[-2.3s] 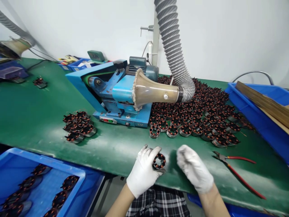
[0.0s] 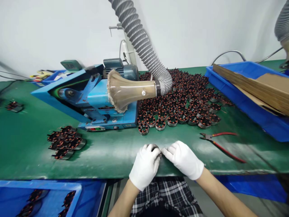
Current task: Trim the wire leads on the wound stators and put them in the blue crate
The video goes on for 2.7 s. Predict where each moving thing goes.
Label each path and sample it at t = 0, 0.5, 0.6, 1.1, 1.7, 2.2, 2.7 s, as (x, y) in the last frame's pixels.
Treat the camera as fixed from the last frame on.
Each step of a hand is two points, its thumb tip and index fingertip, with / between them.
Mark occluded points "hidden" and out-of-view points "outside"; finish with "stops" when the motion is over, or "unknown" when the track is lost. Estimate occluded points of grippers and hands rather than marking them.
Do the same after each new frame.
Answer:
left hand: (158, 155)/(161, 155) (158, 155)/(161, 155) (158, 155)/(162, 155) (153, 164)/(152, 144) (154, 164)/(154, 150) (157, 162)/(153, 141) (162, 164)/(158, 143)
right hand: (168, 151)/(164, 150) (172, 153)/(166, 151) (166, 156)/(162, 156) (162, 152)/(159, 151) (164, 155)/(166, 162) (165, 150)/(166, 157) (163, 147)/(165, 151)

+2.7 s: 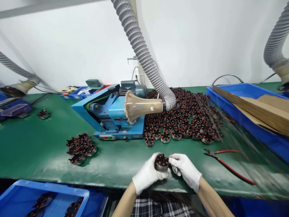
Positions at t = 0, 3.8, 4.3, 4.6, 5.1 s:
copper-wound black stator: (162, 163) (169, 148) (171, 150) (170, 160) (168, 168)
left hand: (167, 175)/(163, 155) (158, 162)/(155, 149) (174, 158)/(169, 144) (178, 172)/(170, 152) (169, 178)/(170, 167)
right hand: (168, 158)/(170, 162) (198, 193)/(201, 199) (178, 152)/(176, 149) (179, 161)/(178, 164) (177, 169)/(178, 172)

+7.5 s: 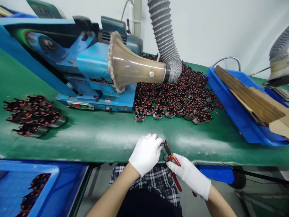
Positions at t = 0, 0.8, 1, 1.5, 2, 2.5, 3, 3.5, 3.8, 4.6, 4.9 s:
copper-wound black stator: (158, 146) (145, 145) (142, 145) (144, 143) (179, 121) (183, 116) stops
red-handled cutting pliers: (172, 159) (177, 141) (217, 138) (200, 136) (214, 130) stops
copper-wound black stator: (55, 119) (55, 119) (55, 119) (55, 119) (55, 119) (55, 119) (55, 119) (127, 138) (162, 144) (160, 143) (159, 144)
left hand: (160, 146)/(159, 146) (151, 146)/(154, 139) (140, 153)/(143, 140) (138, 150)/(143, 141) (179, 148)/(182, 134) (184, 130)/(179, 122) (100, 146)/(88, 129) (129, 145)/(128, 136) (154, 153)/(153, 128) (163, 147)/(161, 135) (165, 149)/(160, 137)
right hand: (167, 162)/(170, 166) (180, 137)/(177, 139) (217, 133)/(216, 131) (196, 135)/(199, 135) (187, 133)/(188, 127) (184, 120)/(188, 117) unknown

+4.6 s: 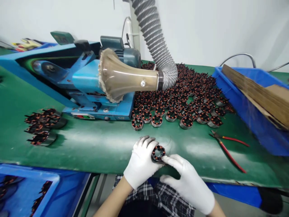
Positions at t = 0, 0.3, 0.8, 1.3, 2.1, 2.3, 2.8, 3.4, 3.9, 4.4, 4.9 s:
copper-wound black stator: (158, 154) (158, 154) (165, 153) (163, 153) (163, 153) (162, 155) (161, 159) (165, 167) (163, 175) (163, 162) (156, 159)
left hand: (160, 159)/(158, 145) (163, 162)/(157, 147) (166, 159)/(172, 144) (167, 158)/(168, 158) (166, 157)/(169, 155) (165, 160)/(168, 148) (166, 172)/(167, 155) (162, 173)/(170, 159) (161, 175)/(169, 161) (157, 162)/(167, 155) (161, 170)/(165, 151)
right hand: (164, 172)/(163, 161) (176, 158)/(172, 158) (169, 156)/(163, 151) (184, 147)/(183, 154) (174, 157)/(168, 155) (172, 155)/(167, 155) (181, 159)/(171, 160) (179, 162)/(179, 174) (178, 166)/(179, 177) (170, 158)/(172, 166) (210, 147)/(206, 145)

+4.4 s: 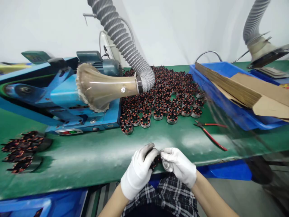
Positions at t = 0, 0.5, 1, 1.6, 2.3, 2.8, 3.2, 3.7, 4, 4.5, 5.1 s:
red-handled cutting pliers: (204, 127) (204, 127) (209, 136) (170, 167) (172, 147) (197, 129) (191, 130) (191, 129) stops
copper-wound black stator: (155, 159) (149, 158) (155, 154) (156, 156) (138, 149) (159, 124) stops
copper-wound black stator: (27, 165) (27, 165) (27, 165) (27, 165) (27, 165) (27, 165) (27, 165) (27, 165) (27, 165) (94, 156) (153, 148)
left hand: (149, 160)/(157, 151) (154, 166)/(155, 147) (159, 154)/(160, 156) (157, 156)/(159, 157) (142, 146)/(143, 139) (159, 151)/(158, 135) (166, 146)/(163, 130) (139, 162)/(136, 148) (69, 171)/(51, 162) (98, 157)/(90, 159) (153, 157)/(146, 135)
right hand: (159, 153)/(163, 160) (194, 135)/(192, 134) (202, 137)/(204, 132) (165, 171)/(164, 172) (169, 148)/(165, 146) (191, 128)/(196, 128) (187, 130)/(191, 126) unknown

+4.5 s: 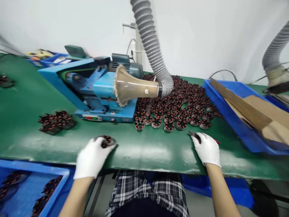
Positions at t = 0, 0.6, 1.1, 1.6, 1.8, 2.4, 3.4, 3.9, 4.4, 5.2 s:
copper-wound black stator: (107, 143) (159, 148) (158, 151) (162, 148) (162, 150) (160, 149) (160, 150) (157, 151) (159, 151) (162, 160)
left hand: (113, 143)/(105, 143) (159, 155)/(156, 134) (159, 159)/(155, 140) (164, 152)/(168, 133) (164, 154)/(166, 148) (164, 152)/(167, 151) (162, 154)/(165, 152) (159, 159)/(160, 143) (159, 155)/(160, 134) (161, 165)/(166, 144)
right hand: (193, 135)/(195, 133) (161, 146)/(159, 141) (170, 145)/(168, 139) (168, 153)/(162, 144) (168, 149)/(168, 157) (179, 147)/(178, 143) (170, 153)/(167, 154) (173, 150)/(165, 148) (175, 149)/(175, 159) (176, 155)/(178, 164)

